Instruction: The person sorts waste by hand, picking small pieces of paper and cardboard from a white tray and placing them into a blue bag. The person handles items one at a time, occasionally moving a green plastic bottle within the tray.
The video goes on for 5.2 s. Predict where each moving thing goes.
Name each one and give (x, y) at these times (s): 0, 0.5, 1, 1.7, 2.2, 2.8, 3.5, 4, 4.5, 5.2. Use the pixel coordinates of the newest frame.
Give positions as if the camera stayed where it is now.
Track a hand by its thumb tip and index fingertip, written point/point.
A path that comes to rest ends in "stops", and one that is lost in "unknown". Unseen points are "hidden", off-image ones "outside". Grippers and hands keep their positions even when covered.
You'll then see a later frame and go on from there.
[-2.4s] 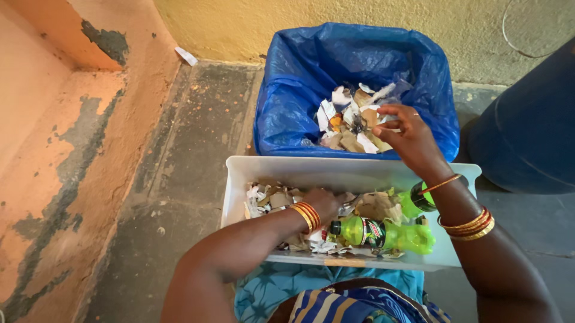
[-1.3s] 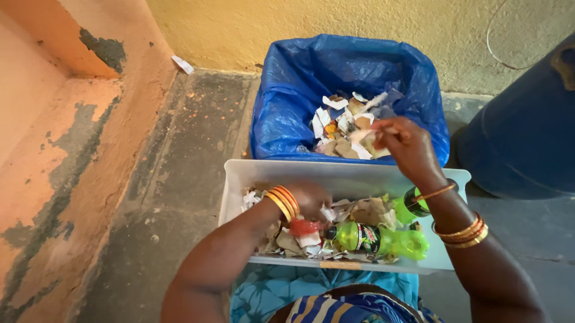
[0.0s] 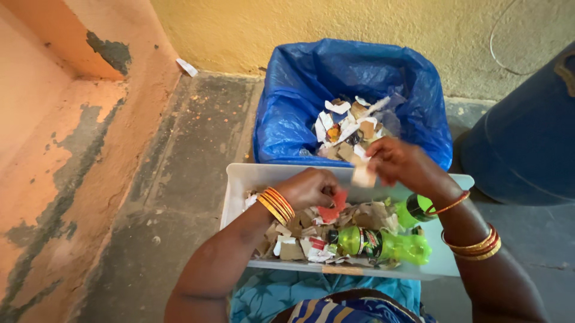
red dotted paper piece: (333, 206) (343, 160) (341, 157) (339, 152) stops
brown cardboard piece: hidden hidden hidden hidden (323, 191) (338, 189) hidden hidden hidden hidden
white square paper piece: hidden hidden hidden hidden hidden hidden hidden (315, 204) (317, 188) hidden
left hand: (332, 208)/(335, 199) (341, 158)/(342, 153) (301, 255)/(306, 236) (296, 252)/(297, 242) (312, 203)/(312, 196) (316, 208)/(314, 199) (310, 224)/(313, 219) (321, 197)/(322, 195) (320, 187)/(316, 177) (278, 241)/(283, 221)
right hand: (371, 165)/(367, 157) (354, 172)/(347, 153) (378, 136)/(390, 110) (368, 163)/(375, 163) (365, 165)/(380, 168) (356, 183)/(348, 177) (371, 127)/(371, 126) (352, 177)/(346, 171) (347, 167)/(345, 170) (375, 123)/(373, 115)

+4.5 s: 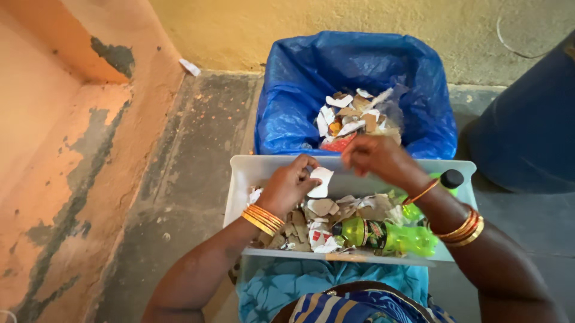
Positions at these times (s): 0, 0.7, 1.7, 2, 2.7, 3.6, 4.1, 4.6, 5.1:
white square paper piece: (320, 182) hidden (365, 133) stops
small orange scrap: hidden hidden hidden hidden hidden hidden (325, 198) (332, 151) (337, 112)
left hand: (322, 181)/(317, 171) (284, 235)/(288, 216) (307, 201)/(321, 190) (319, 197)/(316, 188) (320, 194)/(320, 191) (299, 203)/(300, 203) (327, 190)/(325, 188) (337, 209)/(341, 208) (334, 217)/(330, 216)
right hand: (349, 160)/(347, 163) (376, 114)/(374, 106) (378, 123)/(374, 118) (358, 147)/(353, 140) (341, 195)/(330, 178) (344, 203)/(334, 199) (333, 201)/(331, 184) (350, 107)/(354, 90) (373, 108)/(372, 106)

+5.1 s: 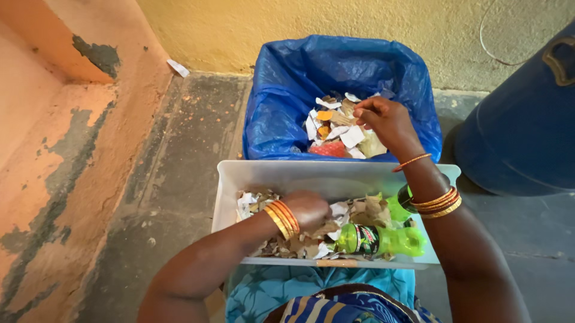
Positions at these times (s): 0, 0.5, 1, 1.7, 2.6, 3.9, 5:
left hand: (321, 220)/(317, 220) (314, 203)/(311, 204) (304, 200)/(311, 198) (310, 210)/(314, 208) (322, 170)/(323, 162) (315, 155)/(314, 151) (314, 205)/(321, 198)
right hand: (359, 112)/(359, 110) (360, 111)/(357, 111) (359, 114)/(355, 113) (358, 114)/(353, 113) (340, 128)/(340, 120) (340, 128)/(335, 123) (353, 117)/(347, 116)

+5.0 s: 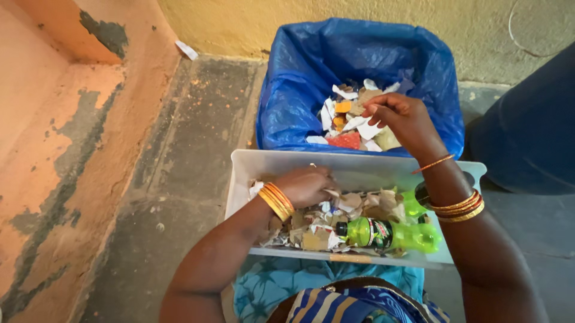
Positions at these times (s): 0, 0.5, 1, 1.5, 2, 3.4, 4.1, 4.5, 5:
small white paper scrap: hidden (335, 163) (357, 123) hidden hidden hidden hidden hidden hidden
cream paper piece: hidden hidden hidden hidden hidden hidden (341, 198) (355, 170) (354, 156)
left hand: (327, 198)/(335, 191) (336, 172)/(344, 169) (336, 190)/(343, 188) (334, 131)/(342, 104) (296, 248)/(296, 236) (332, 229)/(335, 211) (337, 188)/(342, 179) (345, 169)/(351, 128) (347, 154)/(347, 116)
right hand: (374, 108)/(367, 107) (369, 114)/(362, 112) (354, 131)/(354, 125) (346, 146)/(343, 142) (376, 113)/(376, 106) (378, 90)/(384, 68) (387, 110)/(385, 107) (373, 139)/(368, 134) (355, 160)/(342, 140)

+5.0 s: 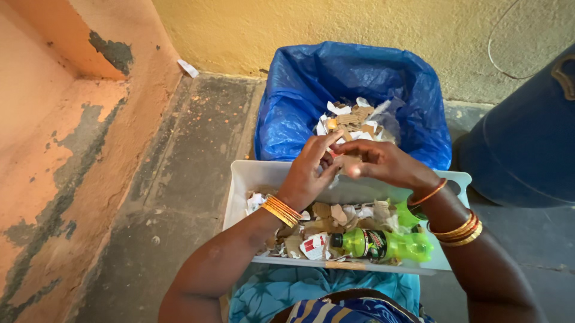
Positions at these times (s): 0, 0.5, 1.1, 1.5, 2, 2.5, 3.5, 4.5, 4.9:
cream paper piece: (349, 167) (365, 139) hidden hidden hidden hidden hidden hidden hidden
white rounded paper scrap: hidden hidden hidden hidden hidden (329, 192) (362, 127) (362, 127) hidden
crumpled white paper scrap: hidden hidden hidden hidden hidden hidden hidden (329, 193) (347, 161)
left hand: (342, 165)/(342, 129) (348, 195)/(353, 200) (325, 158)/(333, 160) (335, 216)/(343, 208) (338, 217)/(341, 212) (328, 185)/(328, 183) (330, 215)/(335, 217) (333, 192)/(335, 179) (331, 192)/(332, 178)
right hand: (349, 170)/(337, 152) (372, 138)/(366, 122) (347, 173)/(339, 170) (363, 112)/(363, 96) (361, 153)/(359, 144) (366, 165)/(363, 157) (370, 115)/(370, 113) (369, 170)/(365, 164) (361, 156)/(358, 151)

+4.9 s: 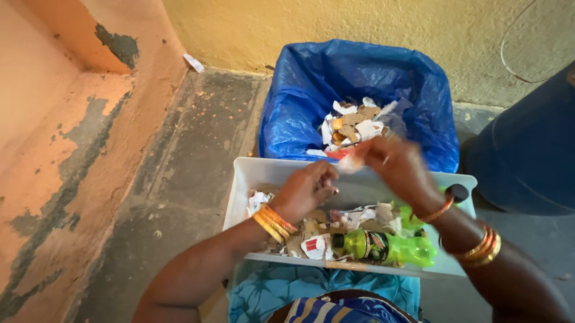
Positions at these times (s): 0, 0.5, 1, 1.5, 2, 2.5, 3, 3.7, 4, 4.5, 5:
torn brown cardboard scrap: hidden hidden (351, 196) (358, 164) (366, 113) stops
dark clear plastic scrap: hidden hidden hidden hidden hidden (330, 207) (331, 190) hidden hidden hidden hidden
left hand: (334, 194)/(335, 179) (312, 210)/(310, 214) (341, 200)/(343, 192) (297, 225)/(300, 217) (310, 211)/(308, 213) (322, 207)/(322, 201) (322, 194)/(325, 191) (296, 207)/(296, 204) (305, 199)/(304, 200) (318, 204)/(318, 201) (331, 146)/(332, 146)
right hand: (365, 158)/(362, 153) (383, 132)/(383, 120) (357, 202)/(350, 184) (379, 164)/(369, 155) (369, 136)/(370, 127) (381, 133)/(380, 128) (361, 164)/(357, 153) (329, 213)/(328, 213) (398, 117)/(395, 107) (388, 144)/(388, 132) (383, 152)/(381, 145)

